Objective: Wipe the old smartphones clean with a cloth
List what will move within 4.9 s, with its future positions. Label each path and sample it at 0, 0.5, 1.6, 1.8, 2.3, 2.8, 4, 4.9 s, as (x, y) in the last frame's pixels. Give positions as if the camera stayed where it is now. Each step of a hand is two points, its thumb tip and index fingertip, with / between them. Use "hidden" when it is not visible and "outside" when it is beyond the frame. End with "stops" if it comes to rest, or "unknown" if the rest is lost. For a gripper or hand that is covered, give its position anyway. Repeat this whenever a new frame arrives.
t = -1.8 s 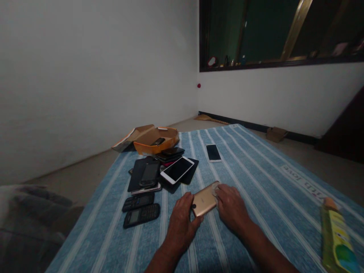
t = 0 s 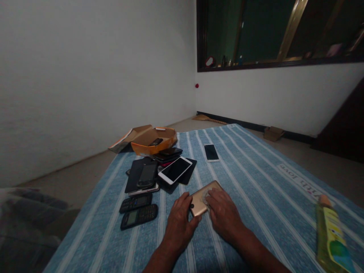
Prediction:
small grey-white wiping cloth: (206, 198) (200, 201) (216, 192) (201, 201) (212, 193) (216, 189) (215, 195) (213, 196)
right hand: (213, 207)/(204, 201) (208, 214)/(198, 204) (221, 200)/(213, 194) (208, 213)/(199, 203) (217, 203)/(209, 197) (221, 199)/(213, 195) (221, 201)/(212, 198) (220, 204)/(209, 199)

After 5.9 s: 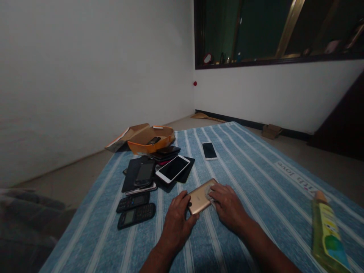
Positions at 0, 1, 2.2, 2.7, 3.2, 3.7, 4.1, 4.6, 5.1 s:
small grey-white wiping cloth: (210, 195) (202, 200) (201, 201) (202, 201) (211, 193) (212, 193) (203, 198) (208, 196) (211, 194)
right hand: (217, 203)/(206, 198) (212, 208)/(199, 203) (212, 209)/(199, 204) (211, 209)/(199, 204) (217, 202)/(206, 196) (218, 200)/(208, 194) (211, 206)/(201, 202) (214, 203)/(204, 199) (215, 201)/(207, 196)

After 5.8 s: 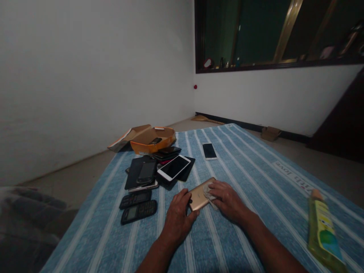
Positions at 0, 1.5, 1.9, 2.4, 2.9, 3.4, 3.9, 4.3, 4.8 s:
small grey-white wiping cloth: (209, 193) (200, 199) (208, 194) (206, 196) (206, 196) (206, 196) (202, 199) (205, 195) (209, 193)
right hand: (212, 200)/(205, 196) (203, 205)/(198, 205) (211, 200)/(205, 198) (209, 201)/(203, 200) (209, 202)/(203, 200) (209, 202)/(203, 199) (204, 205)/(200, 204) (208, 201)/(203, 201) (212, 199)/(207, 198)

